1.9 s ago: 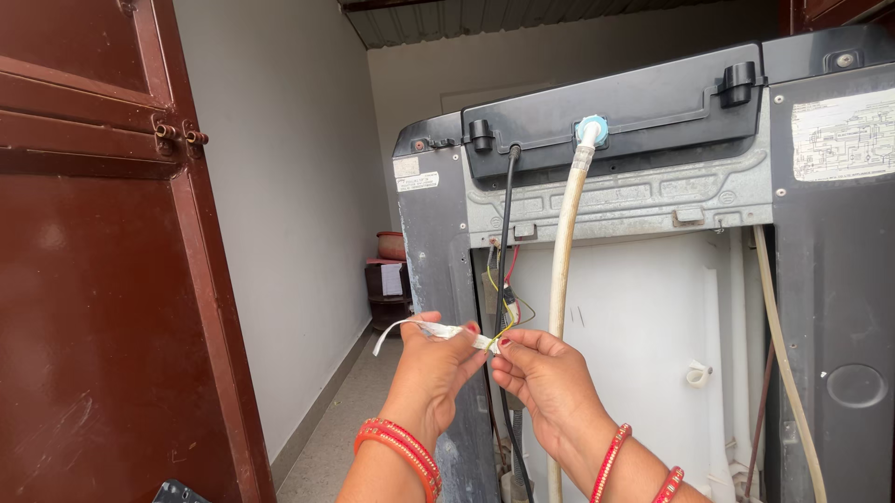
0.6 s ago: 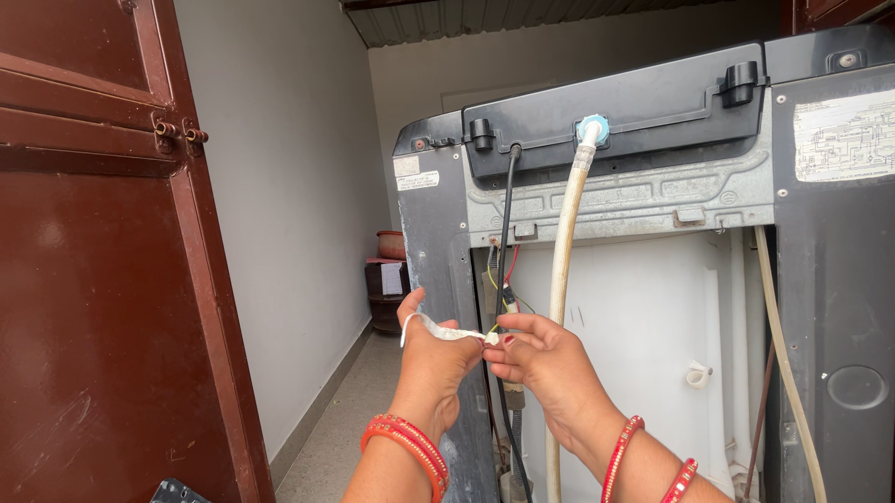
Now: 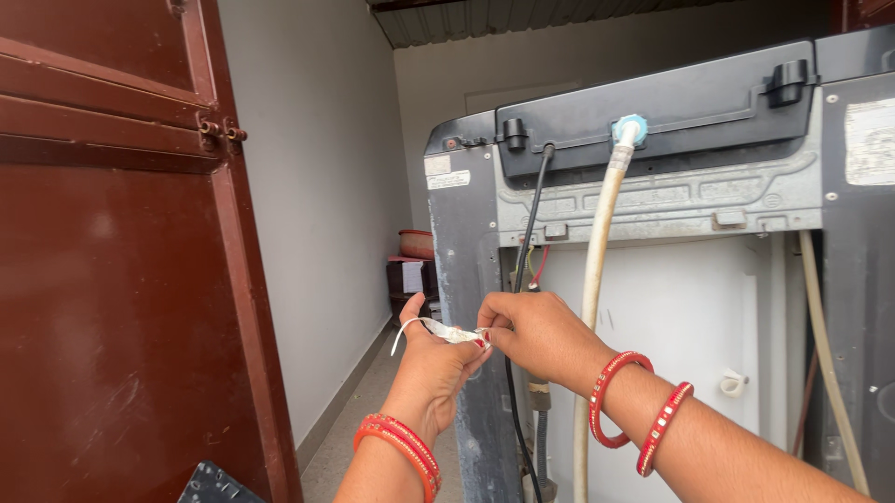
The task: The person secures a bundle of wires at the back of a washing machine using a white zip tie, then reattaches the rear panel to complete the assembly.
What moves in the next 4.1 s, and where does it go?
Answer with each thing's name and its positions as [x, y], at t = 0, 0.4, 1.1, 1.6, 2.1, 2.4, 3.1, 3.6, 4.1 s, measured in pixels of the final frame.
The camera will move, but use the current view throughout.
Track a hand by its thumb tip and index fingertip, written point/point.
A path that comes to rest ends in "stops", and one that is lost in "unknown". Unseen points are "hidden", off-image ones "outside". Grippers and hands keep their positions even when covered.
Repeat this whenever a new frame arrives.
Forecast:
white tape strip: [447, 331] [442, 342] [439, 348] [459, 353] [460, 353] [460, 347] [461, 342] [461, 336] [456, 331]
yellow-green wire: [526, 279] [524, 283] [523, 287] [525, 287] [513, 331] stops
left hand: [482, 342]/[417, 297] [467, 347]/[407, 324] [465, 353]/[426, 328] [488, 367]/[456, 338] [488, 363]/[461, 337] [489, 351]/[468, 330] [489, 345]/[473, 330] [489, 344]/[461, 322] [482, 343]/[458, 330]
right hand: [495, 336]/[490, 333] [482, 333]/[482, 324] [518, 341]/[500, 331] [552, 355]/[552, 358] [513, 350]/[500, 346] [509, 343]/[499, 341] [510, 356]/[501, 347] [513, 346]/[503, 319] [512, 355]/[503, 339]

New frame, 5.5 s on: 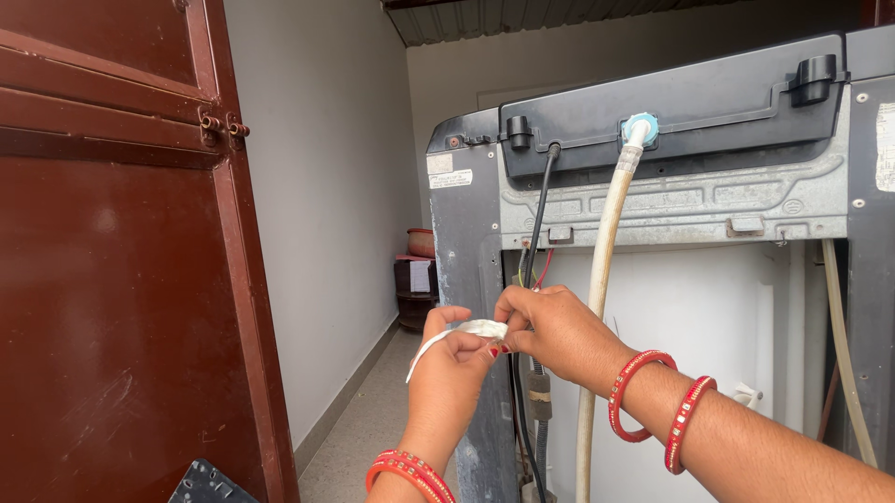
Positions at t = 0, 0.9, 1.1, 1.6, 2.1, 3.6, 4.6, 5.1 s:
white tape strip: [470, 327] [466, 353] [469, 355] [494, 382] [505, 398] [484, 362] [451, 339] [467, 343]
left hand: [495, 346]/[488, 345] [488, 342]/[465, 310] [491, 345]/[468, 309] [472, 349]/[452, 313] [479, 344]/[472, 329] [490, 349]/[471, 334] [465, 339]/[471, 343] [488, 336]/[474, 328]
right hand: [508, 337]/[504, 324] [504, 327]/[514, 328] [504, 344]/[496, 335] [506, 347]/[498, 336] [502, 337]/[502, 332] [500, 345]/[499, 351] [507, 329]/[502, 337] [496, 333]/[498, 342]

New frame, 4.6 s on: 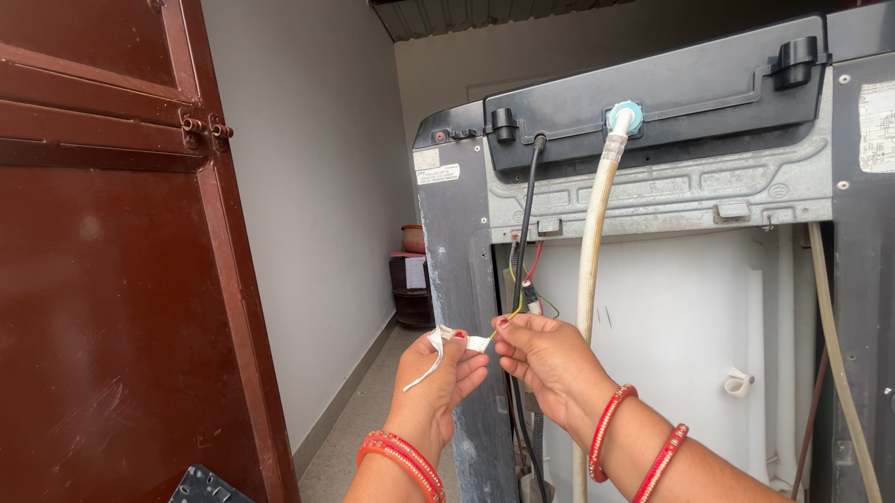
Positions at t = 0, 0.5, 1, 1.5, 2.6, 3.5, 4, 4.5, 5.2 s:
white tape strip: [445, 335] [461, 339] [513, 363] [531, 404] [482, 353] [470, 387] [475, 340] [481, 352] [480, 329]
left hand: [459, 335]/[466, 338] [481, 331]/[468, 323] [468, 344]/[449, 317] [476, 359]/[460, 342] [475, 350]/[472, 345] [466, 336]/[452, 336] [473, 345]/[457, 335] [485, 360]/[487, 355] [485, 337]/[476, 342]
right hand: [501, 323]/[496, 331] [490, 327]/[493, 336] [496, 325]/[491, 328] [494, 352]/[495, 332] [493, 345]/[507, 332] [485, 336]/[502, 320] [489, 335]/[496, 325] [489, 347]/[507, 328] [486, 356]/[510, 328]

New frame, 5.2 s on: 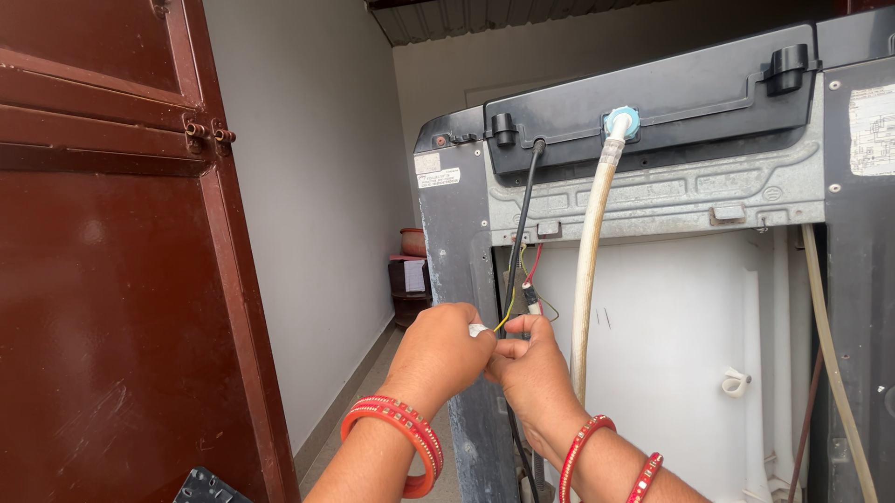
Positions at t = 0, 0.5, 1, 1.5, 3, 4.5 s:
white tape strip: [477, 330] [524, 346] [530, 336] [527, 343] [473, 360] [465, 346]
left hand: [481, 337]/[473, 343] [520, 271]/[502, 307] [479, 350]/[481, 348] [475, 349]/[476, 349] [471, 350]/[472, 350] [466, 351]/[463, 353]
right hand: [483, 356]/[506, 329] [479, 357]/[498, 333] [488, 355]/[510, 333] [526, 308]/[512, 335] [485, 352]/[490, 349] [483, 348]/[470, 355]

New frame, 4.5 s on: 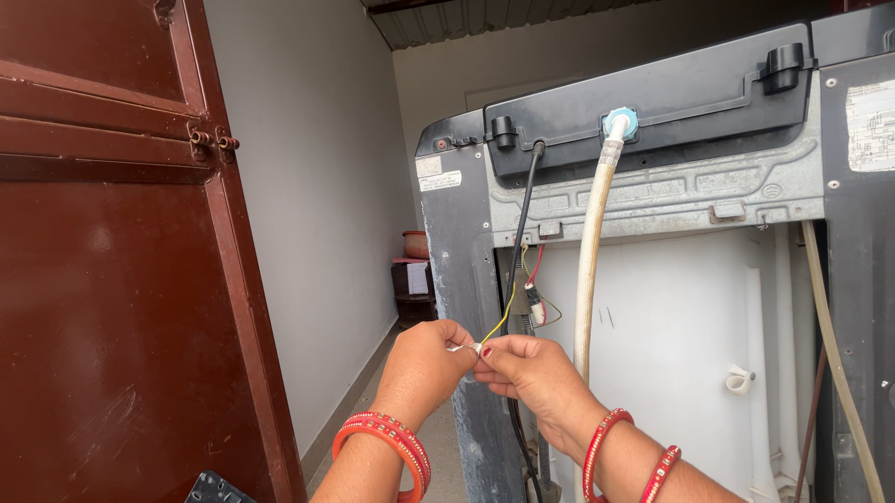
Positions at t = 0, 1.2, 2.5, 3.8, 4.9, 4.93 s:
white tape strip: [468, 348] [488, 394] [468, 383] [443, 350] [496, 396] [496, 396]
left hand: [470, 353]/[467, 355] [481, 372]/[476, 341] [460, 334]/[454, 348] [468, 342]/[473, 342] [456, 336]/[456, 330] [458, 331]/[452, 326]
right hand: [487, 350]/[474, 357] [481, 336]/[474, 335] [511, 327]/[508, 330] [492, 349]/[500, 359] [488, 324]/[488, 333] [487, 325]/[488, 333]

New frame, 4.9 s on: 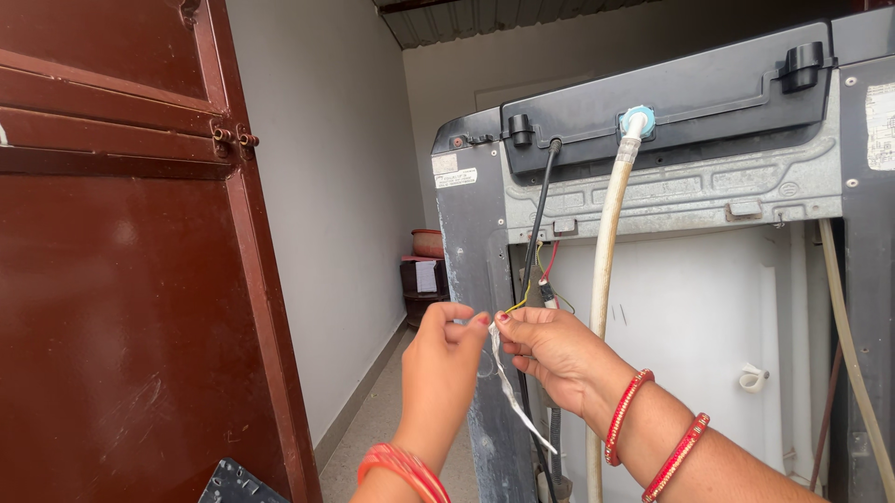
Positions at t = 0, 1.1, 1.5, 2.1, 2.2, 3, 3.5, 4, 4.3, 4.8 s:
white tape strip: [508, 388] [497, 330] [501, 344] [534, 370] [512, 377] [509, 378] [509, 386] [494, 383] [498, 375] [530, 361]
yellow-green wire: [523, 299] [526, 308] [527, 312] [529, 313] [528, 312] [532, 318] [529, 315] [523, 323] [522, 322] [532, 318]
left hand: [472, 323]/[466, 319] [495, 346]/[493, 317] [499, 408]/[506, 397] [456, 396]/[475, 391] [458, 341]/[459, 329] [512, 374]/[502, 357] [499, 366]/[509, 372] [495, 358]/[495, 354] [497, 345]/[498, 337] [519, 351]/[510, 337]
right hand: [500, 319]/[500, 327] [512, 335]/[512, 340] [511, 339]/[506, 347] [507, 337]/[501, 342] [504, 341]/[502, 346] [512, 350]/[513, 359] [517, 343]/[516, 356] [509, 365]/[515, 379] [513, 370]/[509, 376] [517, 365]/[502, 367]

